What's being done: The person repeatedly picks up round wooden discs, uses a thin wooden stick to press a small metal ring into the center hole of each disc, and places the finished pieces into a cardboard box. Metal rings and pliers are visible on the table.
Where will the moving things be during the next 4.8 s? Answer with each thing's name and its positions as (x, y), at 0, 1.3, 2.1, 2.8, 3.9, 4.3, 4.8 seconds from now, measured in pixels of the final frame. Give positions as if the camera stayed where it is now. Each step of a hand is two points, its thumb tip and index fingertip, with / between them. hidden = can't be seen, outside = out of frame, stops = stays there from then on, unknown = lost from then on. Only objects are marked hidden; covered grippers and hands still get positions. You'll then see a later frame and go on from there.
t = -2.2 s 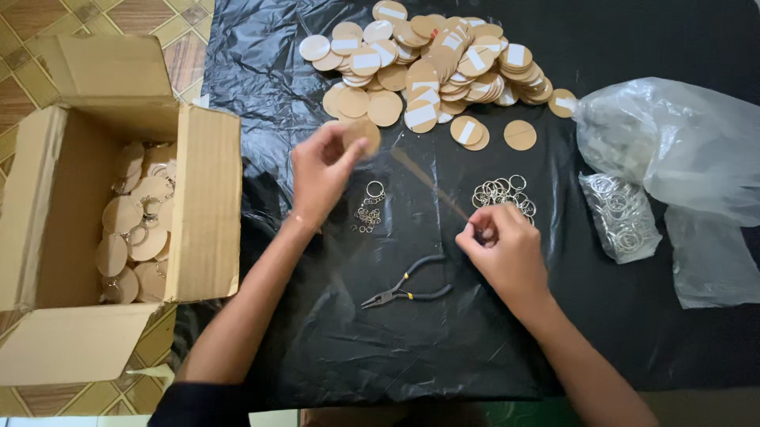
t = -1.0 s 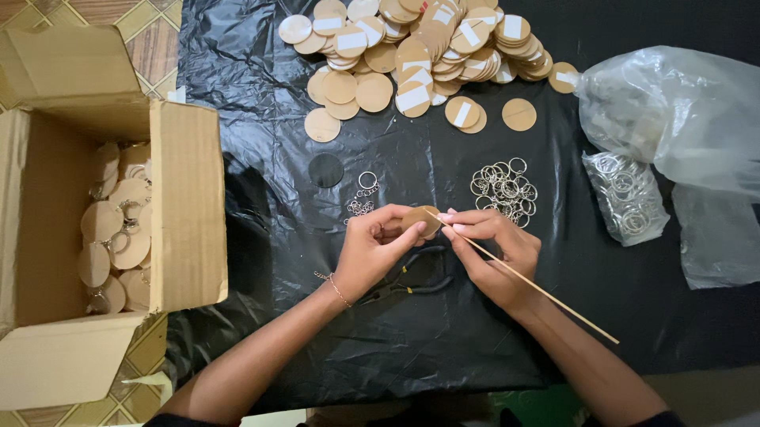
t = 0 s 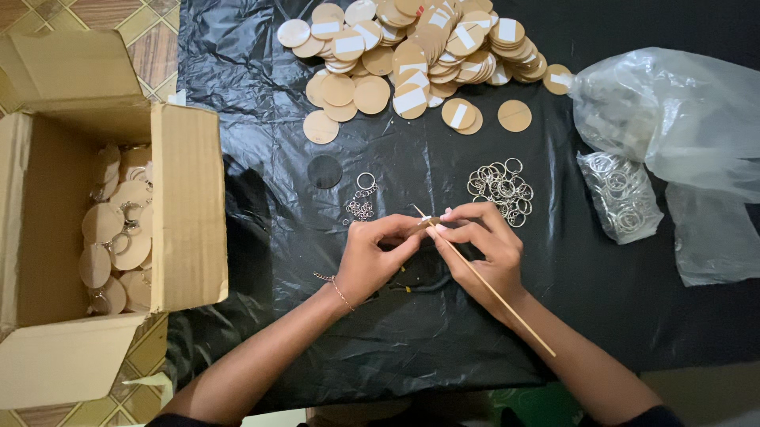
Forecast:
thin wooden stick: (484, 280) (468, 293) (530, 288) (507, 284) (488, 286) (513, 299) (515, 287)
left hand: (421, 236)/(428, 221) (421, 229)/(416, 219) (415, 220)/(408, 208) (418, 224)/(413, 209) (419, 227)/(414, 213) (414, 219)/(407, 200) (418, 224)/(415, 203)
right hand: (434, 228)/(440, 232) (427, 241)/(433, 247) (460, 233)/(472, 247) (446, 237)/(455, 245) (435, 235)/(443, 243) (454, 241)/(461, 255) (452, 236)/(462, 245)

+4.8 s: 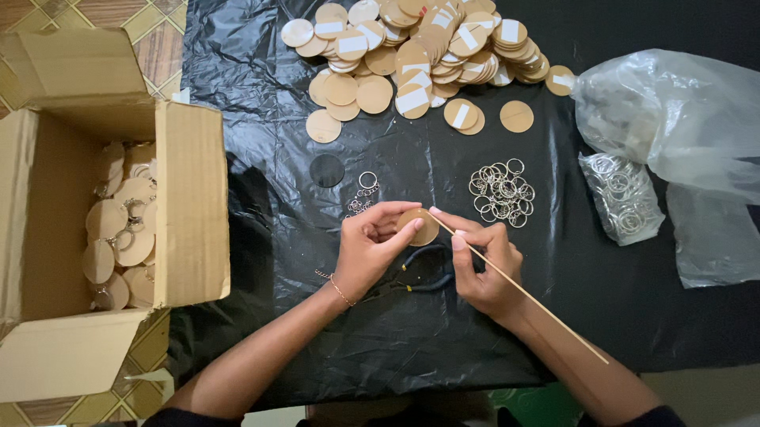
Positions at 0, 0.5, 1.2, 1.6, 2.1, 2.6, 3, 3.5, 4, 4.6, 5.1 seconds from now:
thin wooden stick: (517, 287) (515, 285) (516, 278) (531, 241) (551, 244) (502, 225) (472, 214) hidden hidden (545, 249) (540, 275)
round wooden disc with narrow white strip: (418, 227) (419, 231) (422, 224) (423, 235) (423, 245) (420, 237) (425, 227) (434, 221) (439, 222) (426, 227) (424, 229)
left hand: (420, 223)/(418, 203) (424, 226)/(416, 210) (423, 227)/(415, 205) (423, 224)/(425, 209) (425, 227)/(426, 220) (421, 224)/(421, 218) (257, 160)/(284, 171) (347, 170)/(351, 181) (432, 239)/(435, 212) (417, 224)/(417, 207) (422, 227)/(419, 212)
right hand: (454, 235)/(464, 244) (447, 239)/(459, 248) (451, 232)/(462, 242) (460, 221)/(465, 233) (475, 224)/(476, 236) (435, 238)/(440, 236) (443, 229)/(447, 229) (449, 228)/(458, 227) (454, 230)/(434, 232) (476, 234)/(452, 224) (463, 238)/(443, 229)

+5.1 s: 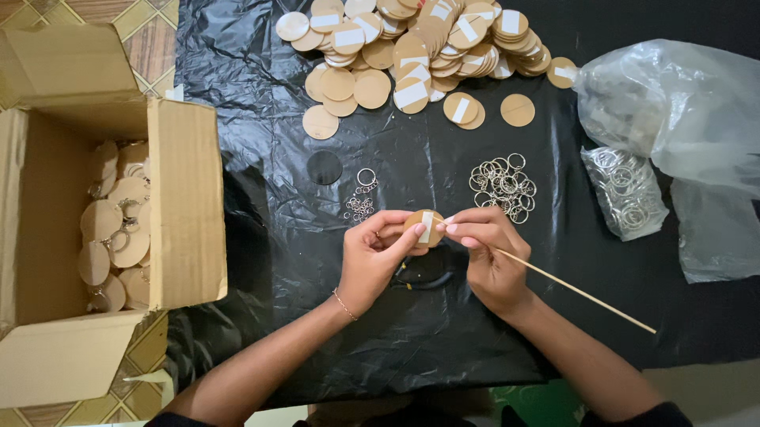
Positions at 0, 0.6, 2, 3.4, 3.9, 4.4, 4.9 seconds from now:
thin wooden stick: (544, 275) (507, 282) (559, 302) (578, 320) (563, 306) (554, 295) (539, 268)
round wooden disc with narrow white strip: (424, 228) (427, 231) (429, 216) (421, 170) stops
round wooden disc with narrow white strip: (460, 108) (460, 108) (460, 108) (438, 105) (411, 216) (414, 220) (416, 224)
left hand: (422, 226)/(419, 210) (428, 234)/(427, 216) (436, 208)/(432, 194) (431, 102)/(428, 90) (425, 212)/(402, 220) (404, 220)/(436, 202) (428, 222)/(431, 217)
right hand: (465, 237)/(444, 228) (443, 236)/(433, 228) (486, 250)/(471, 232) (503, 272)/(481, 251) (485, 258)/(466, 242) (476, 250)/(460, 235) (458, 237)/(444, 228)

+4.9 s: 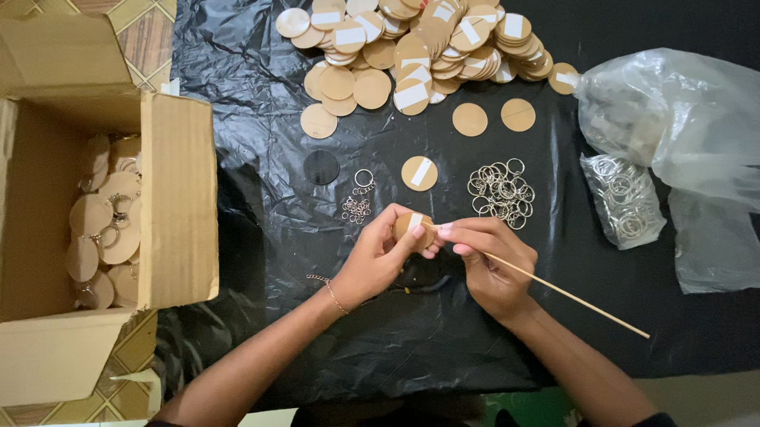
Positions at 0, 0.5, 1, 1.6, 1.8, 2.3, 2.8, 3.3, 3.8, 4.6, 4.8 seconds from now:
thin wooden stick: (538, 280) (518, 292) (477, 302) (461, 301) (459, 313) (472, 318) (460, 312) (466, 300) (415, 306) (463, 212) (518, 169)
round wooden disc with narrow white strip: (413, 230) (413, 232) (412, 236) (416, 240) (416, 242) (416, 245) (408, 245) (414, 251) (421, 257) (420, 306) (422, 268)
left hand: (425, 227)/(428, 222) (424, 229)/(422, 229) (420, 238)/(416, 240) (429, 245)/(432, 243) (425, 244)/(425, 246) (426, 244)/(432, 242) (419, 236)/(425, 241) (430, 249)/(434, 249) (430, 250)/(438, 255) (422, 301)/(436, 303) (421, 262)/(434, 265)
right hand: (456, 245)/(442, 236) (443, 241)/(437, 242) (429, 245)/(421, 243) (423, 248)/(419, 244) (421, 259)/(418, 255) (426, 258)/(424, 248) (426, 250)/(426, 249) (432, 247)/(433, 251) (432, 235)/(429, 239) (509, 179)/(494, 185) (521, 164)/(513, 164)

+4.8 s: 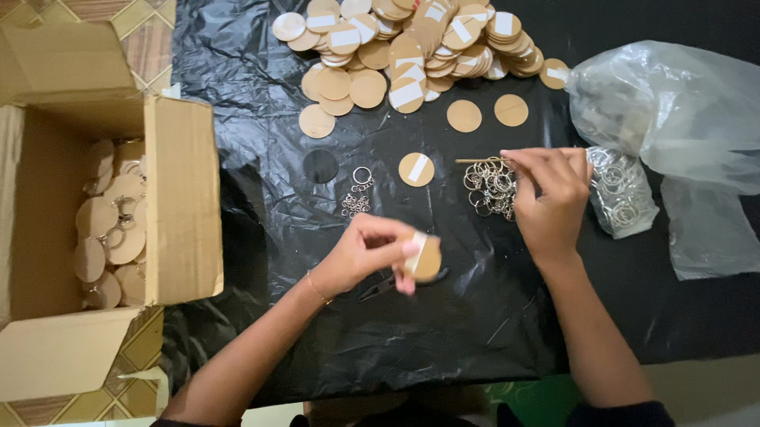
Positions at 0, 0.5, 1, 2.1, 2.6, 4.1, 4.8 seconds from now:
thin wooden stick: (511, 159) (543, 160) (565, 153) (567, 223) (554, 230) (528, 234) (575, 237)
round wooden disc with narrow white strip: (420, 256) (401, 174) (398, 160) stops
round wooden disc with wide white label: (405, 95) (405, 95) (405, 95) (426, 126) (419, 189) (421, 204) (429, 221)
left hand: (419, 251)/(431, 254) (404, 176)/(396, 166) (396, 169)/(387, 145) (434, 139)/(426, 126) (425, 197)/(419, 183) (423, 225)/(426, 181) (431, 222)/(431, 229)
right hand: (514, 155)/(506, 154) (514, 161)/(508, 159) (522, 167)/(523, 161) (506, 187)/(488, 178) (505, 204)/(468, 192) (459, 224)/(433, 225) (511, 221)/(474, 217)

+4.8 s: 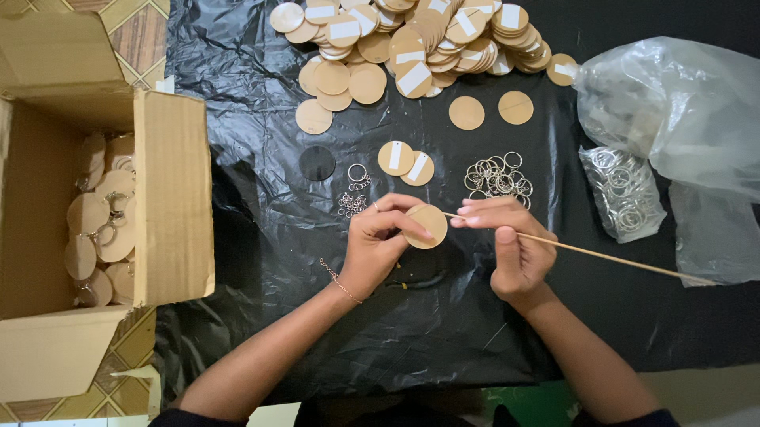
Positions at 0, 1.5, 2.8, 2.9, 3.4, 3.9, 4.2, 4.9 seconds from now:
thin wooden stick: (576, 249) (552, 262) (508, 273) (503, 271) (468, 290) (457, 294) (454, 302) (458, 303)
left hand: (427, 226)/(427, 234) (428, 218)/(427, 222) (433, 230)/(433, 215) (435, 234)/(435, 221) (425, 228)/(432, 216) (425, 222)/(426, 217) stops
right hand: (508, 230)/(470, 223) (485, 232)/(452, 222) (451, 224)/(434, 226) (449, 224)/(433, 224) (432, 235)/(422, 233) (428, 242)/(431, 244) (421, 249)/(433, 249) (422, 250)/(432, 252)

